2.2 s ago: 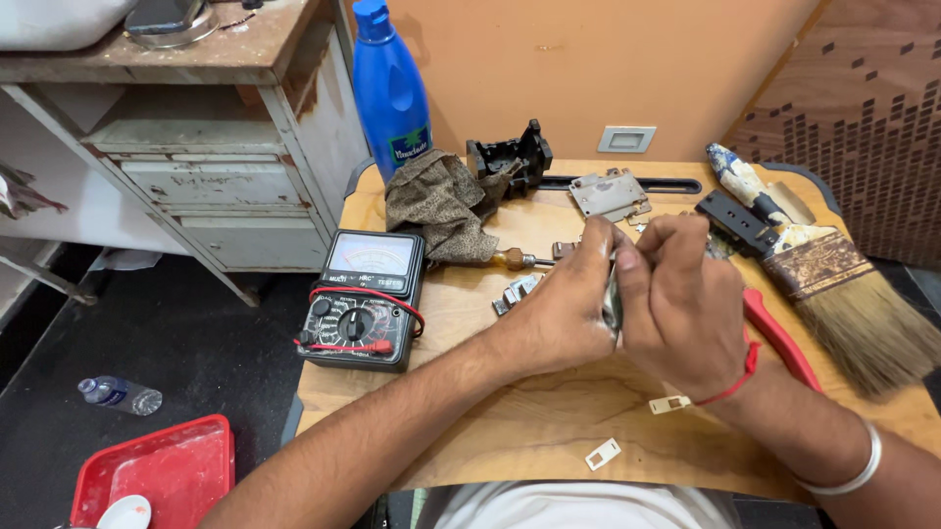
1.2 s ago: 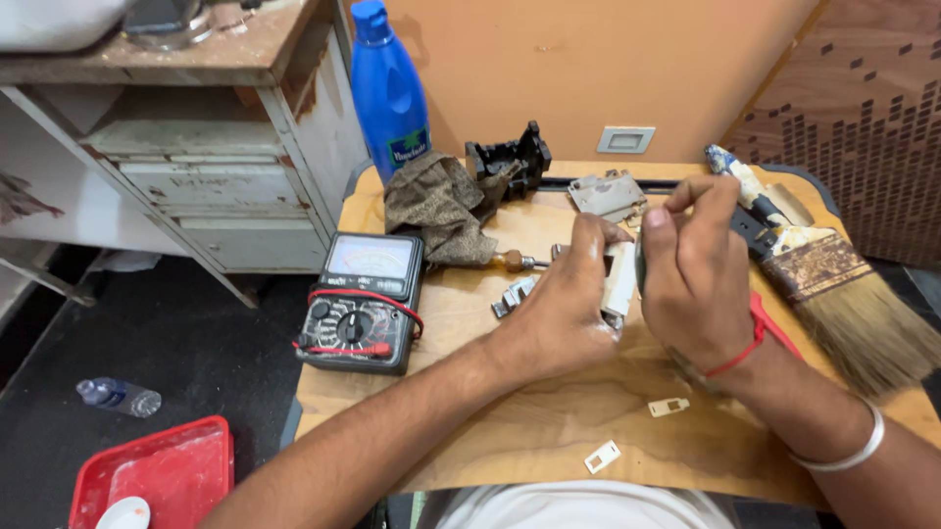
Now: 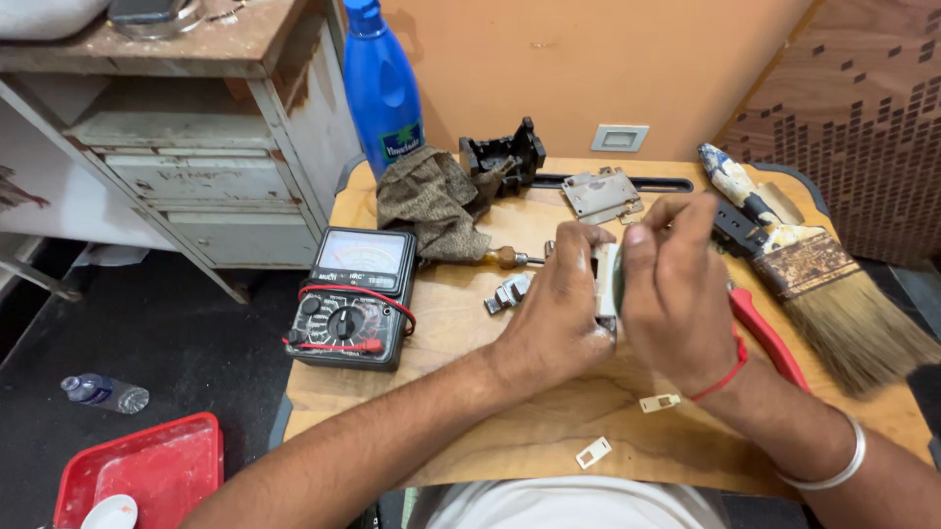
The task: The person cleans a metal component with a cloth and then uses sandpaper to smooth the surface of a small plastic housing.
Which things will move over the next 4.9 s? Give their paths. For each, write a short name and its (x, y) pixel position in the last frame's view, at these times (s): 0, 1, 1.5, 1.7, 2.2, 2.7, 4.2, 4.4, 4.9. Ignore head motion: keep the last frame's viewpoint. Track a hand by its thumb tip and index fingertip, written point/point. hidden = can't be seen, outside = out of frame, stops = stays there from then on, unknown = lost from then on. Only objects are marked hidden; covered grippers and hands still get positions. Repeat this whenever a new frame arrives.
dark green sandpaper piece: (619, 279) (628, 263) (615, 267) (633, 267) (682, 267) (646, 290) (610, 294) (633, 267) (626, 283)
left hand: (624, 319)/(602, 239) (615, 318)/(604, 238) (607, 306)/(598, 228) (633, 313)/(622, 231) (642, 292)/(606, 232) (628, 295)/(595, 262) (617, 285)/(595, 260) (615, 289)/(600, 256) (609, 287)/(596, 258)
right hand: (642, 229)/(663, 220) (642, 222)/(658, 211) (633, 221)/(653, 205) (639, 203)/(652, 194) (688, 219)/(683, 207) (660, 236)/(658, 230) (635, 239)/(647, 237) (648, 221)/(657, 219) (643, 224)/(652, 225)

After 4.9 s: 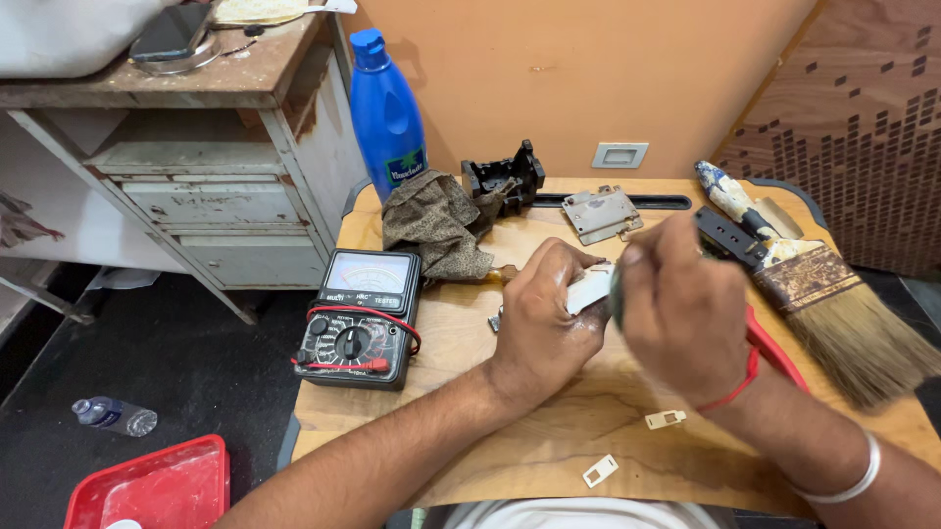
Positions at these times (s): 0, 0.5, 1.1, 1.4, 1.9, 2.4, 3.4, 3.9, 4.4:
small white plastic housing: (590, 289) (584, 284) (593, 293) (599, 295) (600, 306) (585, 296) (591, 297) stops
dark green sandpaper piece: (616, 294) (615, 291) (633, 279) (660, 286) (632, 312) (612, 325) (629, 302) (644, 316) (629, 302)
left hand: (601, 298)/(587, 270) (598, 292)/(585, 270) (617, 303)/(594, 280) (629, 309)/(602, 286) (626, 317)/(596, 295) (612, 310)/(578, 292) (606, 311)/(582, 284) (615, 317)/(589, 286) (612, 321)/(586, 298)
right hand: (631, 236)/(639, 237) (632, 240)/(643, 238) (648, 227)/(660, 233) (676, 237)/(681, 236) (640, 254)/(653, 256) (629, 266)/(641, 272) (632, 256)/(641, 259) (656, 262)/(658, 260) (632, 262)/(639, 263)

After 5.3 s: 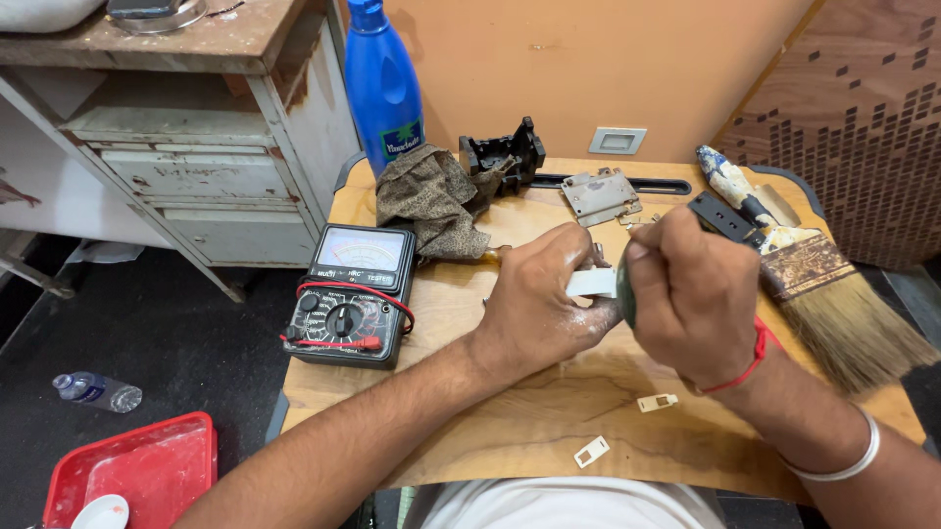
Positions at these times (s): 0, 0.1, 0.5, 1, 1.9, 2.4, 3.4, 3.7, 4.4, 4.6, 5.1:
dark green sandpaper piece: (625, 288) (619, 295) (609, 313) (621, 290) (616, 285) (625, 268) (596, 304) (597, 302) (616, 280) (604, 302) (612, 302)
left hand: (608, 294)/(585, 267) (607, 295)/(585, 271) (610, 281)/(570, 266) (609, 291)/(586, 265) (602, 301)/(596, 266) (600, 303)/(591, 269) (613, 301)/(603, 264) (611, 299)/(596, 271) (619, 307)/(598, 274) stops

